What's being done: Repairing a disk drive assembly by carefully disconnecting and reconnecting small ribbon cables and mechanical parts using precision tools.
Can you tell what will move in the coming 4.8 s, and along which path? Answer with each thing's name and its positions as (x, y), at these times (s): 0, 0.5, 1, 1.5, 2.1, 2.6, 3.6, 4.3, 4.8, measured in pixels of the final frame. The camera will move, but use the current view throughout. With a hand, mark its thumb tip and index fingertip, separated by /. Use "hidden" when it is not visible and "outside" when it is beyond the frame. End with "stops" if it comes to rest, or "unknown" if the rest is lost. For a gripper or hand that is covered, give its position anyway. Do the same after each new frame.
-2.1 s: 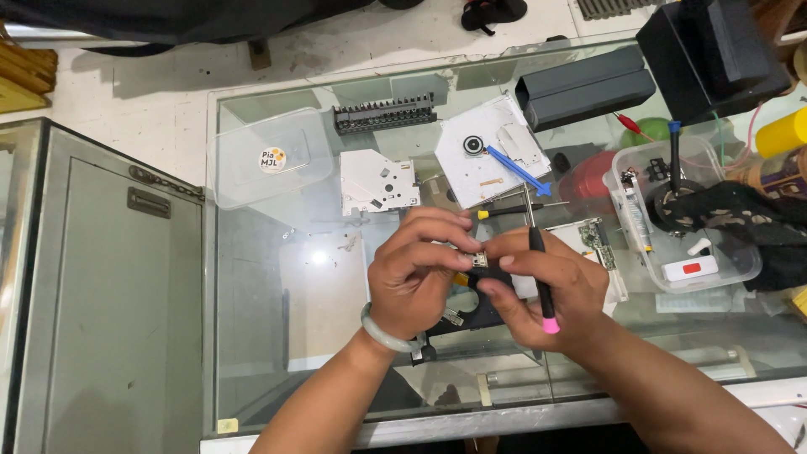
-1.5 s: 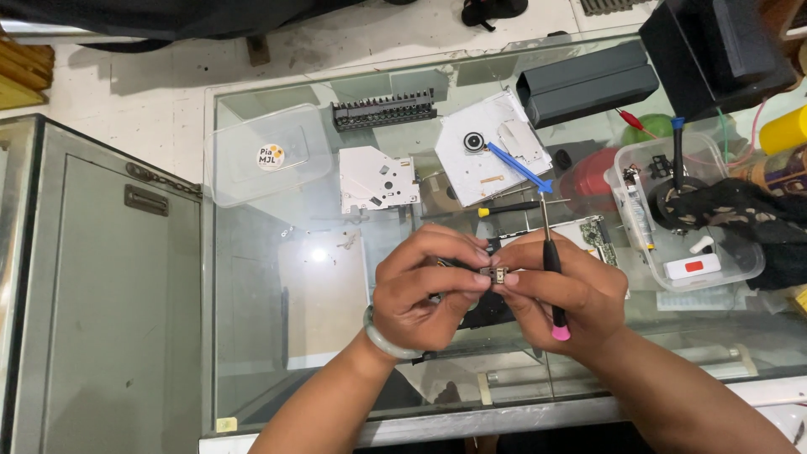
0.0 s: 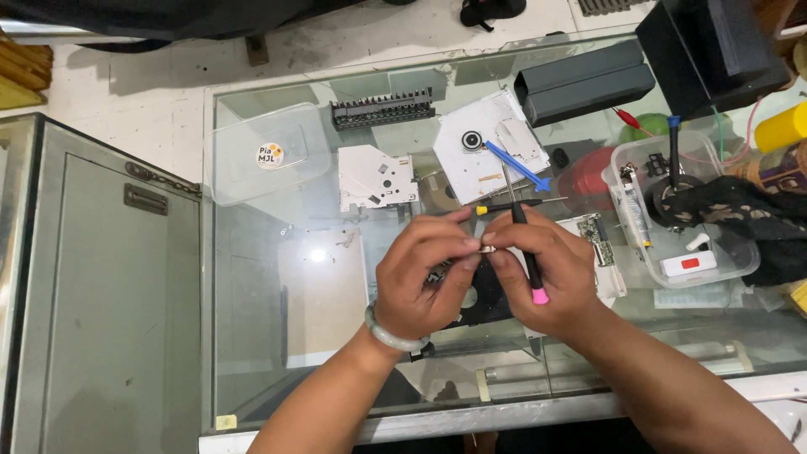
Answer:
black precision screwdriver with pink cap: (523, 237) (537, 255) (541, 256) (536, 248) (577, 277) (551, 293) (542, 294) (535, 292) (536, 289)
small metal drive component: (485, 250) (495, 272) (491, 271) (486, 263) (491, 251) (465, 232) stops
left hand: (478, 251)/(479, 242) (483, 273)/(487, 279) (486, 277)/(483, 259) (484, 269)/(481, 256) (481, 263)/(473, 253) (462, 246)/(452, 237) (467, 246)/(458, 239) (469, 248)/(454, 243) (467, 246)/(453, 243)
right hand: (495, 247)/(488, 239) (499, 266)/(493, 258) (502, 265)/(494, 259) (499, 257)/(489, 253) (654, 319)/(589, 250) (532, 292)/(538, 271) (515, 284)/(523, 269) (512, 282)/(511, 272) (512, 279)/(507, 268)

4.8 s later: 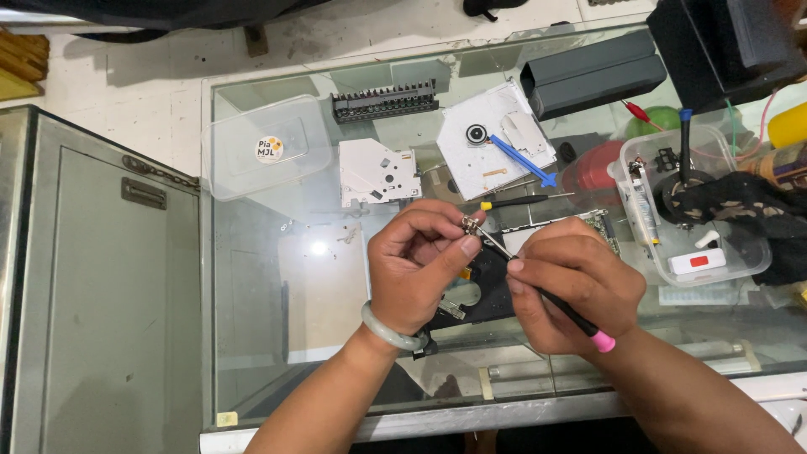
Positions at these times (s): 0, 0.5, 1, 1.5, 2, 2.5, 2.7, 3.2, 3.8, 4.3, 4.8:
black precision screwdriver with pink cap: (543, 289) (542, 286) (533, 282) (525, 284) (509, 275) (561, 232) (558, 245) (561, 234) (570, 242) (531, 242) (515, 253)
small metal drive component: (469, 224) (468, 218) (468, 222) (470, 221) (467, 228) (503, 253) (500, 255) (501, 249) (486, 226) (457, 198) (451, 179)
left hand: (472, 243)/(457, 240) (470, 234)/(453, 234) (473, 235)/(450, 231) (472, 233)/(449, 238) (469, 232)/(442, 242) (494, 255)/(490, 268) (491, 251)/(492, 266) (488, 251)/(485, 232) (479, 232)/(476, 214) (454, 199)/(454, 178) (444, 179)/(451, 169)
right hand: (518, 278)/(514, 267) (517, 271)/(514, 262) (510, 270)/(507, 259) (510, 265)/(496, 262) (505, 280)/(495, 281) (531, 233)/(519, 219) (516, 250)/(511, 240) (513, 245)/(514, 238) (537, 216)/(514, 187) (508, 226)/(506, 215) (513, 245)/(483, 230)

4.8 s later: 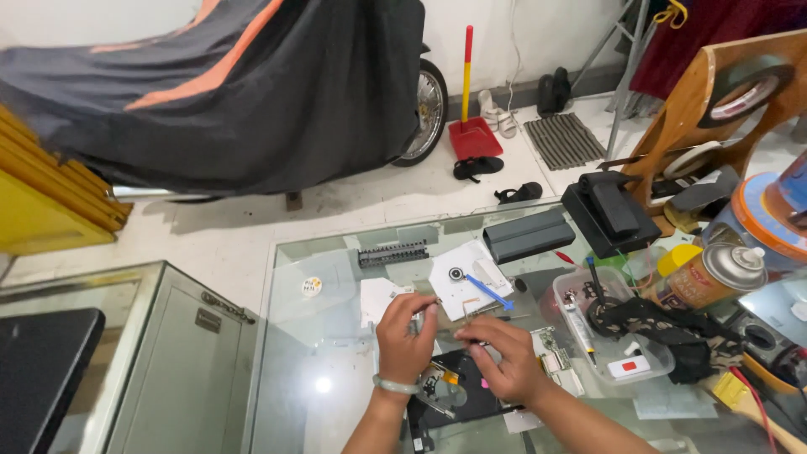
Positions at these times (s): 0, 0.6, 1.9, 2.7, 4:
black precision screwdriver with pink cap: (479, 352) (491, 317) hidden hidden hidden
small metal drive component: (435, 304) (431, 299) (465, 317) (464, 319) (479, 327)
left hand: (431, 303)/(435, 297) (429, 303)/(429, 295) (459, 317)/(458, 312) (455, 318)/(455, 312) (479, 335)/(475, 321)
right hand: (477, 346)/(457, 337) (479, 313)/(478, 306) (478, 326)/(467, 314) (478, 327)/(467, 314) (487, 318)/(483, 317)

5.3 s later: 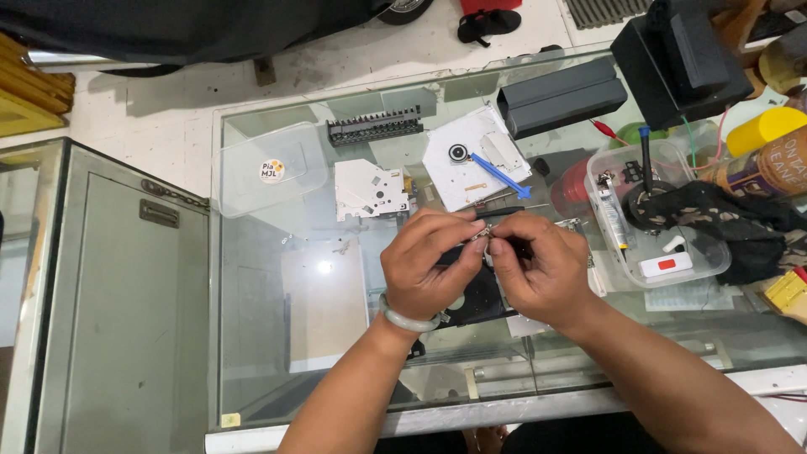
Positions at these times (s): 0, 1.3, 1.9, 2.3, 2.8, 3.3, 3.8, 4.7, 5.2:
small metal drive component: (485, 233) (493, 250) (503, 258) (507, 257) (490, 243) (486, 237) (470, 219) (480, 223) (480, 223)
left hand: (484, 233)/(482, 226) (499, 253)/(491, 239) (504, 258)/(500, 245) (503, 257)/(503, 242) (475, 241)/(481, 232) (470, 233)/(476, 220) (461, 226)/(466, 215) stops
right hand: (500, 234)/(498, 233) (499, 246)/(495, 247) (517, 262)/(502, 258) (513, 253)/(503, 253) (509, 250)/(501, 245) (504, 242)/(500, 236) (497, 241)/(506, 228) (489, 244)/(496, 231) (491, 241)/(499, 229)

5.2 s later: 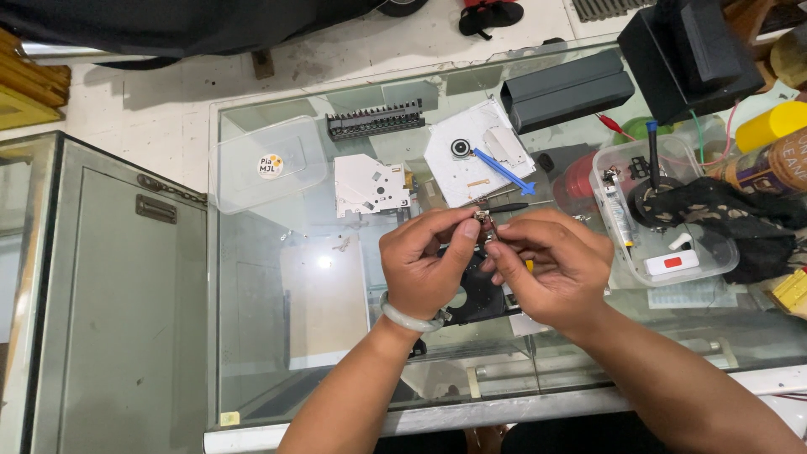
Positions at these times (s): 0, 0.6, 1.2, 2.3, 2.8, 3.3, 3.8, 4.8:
small metal drive component: (483, 221) (484, 221) (487, 220) (485, 216) (494, 230) (503, 243) (498, 249) (492, 244)
left hand: (470, 222)/(469, 211) (473, 220)/(472, 211) (479, 226)/(476, 210) (473, 216)/(476, 203) (485, 228)/(489, 216) (504, 254)/(499, 238) (504, 256)/(497, 235) (504, 255)/(492, 233)
right hand: (494, 239)/(503, 226) (492, 240)/(501, 227) (495, 240)/(502, 226) (495, 233)/(503, 223) (498, 232)/(507, 225) (511, 231)/(508, 236) (508, 233)/(505, 243) (501, 237)/(501, 247)

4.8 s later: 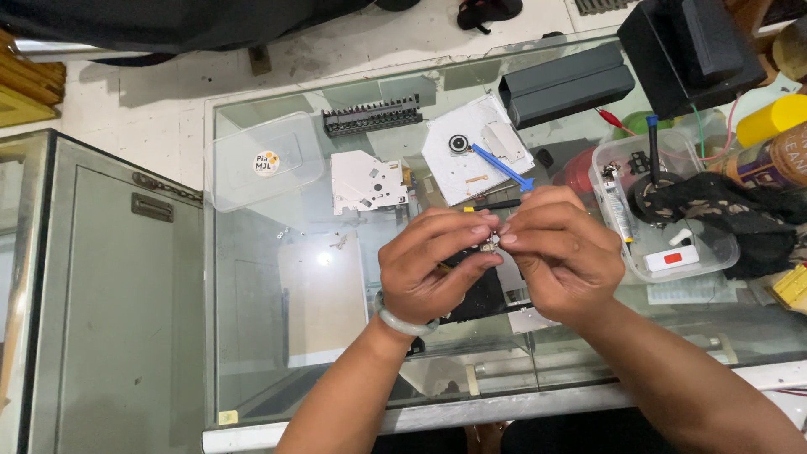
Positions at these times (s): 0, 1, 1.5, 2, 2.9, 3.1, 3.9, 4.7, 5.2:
black precision screwdriver with pink cap: hidden (516, 214) (520, 192) (531, 192) (631, 215) (698, 235) (602, 142) (622, 143) (631, 165)
small metal drive component: (490, 242) (480, 212) (480, 220) (467, 207) (467, 262) (484, 298) (481, 162) (497, 177) (505, 199)
left hand: (502, 253)/(491, 231) (486, 220)/(473, 201) (489, 222)/(483, 205) (460, 206)/(457, 195) (441, 285)/(439, 241) (456, 316)/(445, 284) (465, 181)/(469, 162) (463, 197)/(474, 154) (485, 233)/(487, 176)
right hand: (499, 235)/(499, 245) (503, 205)/(506, 168) (526, 186)/(501, 180) (520, 186)/(511, 176) (571, 214)/(540, 197) (601, 237)/(571, 191) (512, 159)/(495, 144) (509, 198)/(511, 153) (526, 209)/(525, 169)

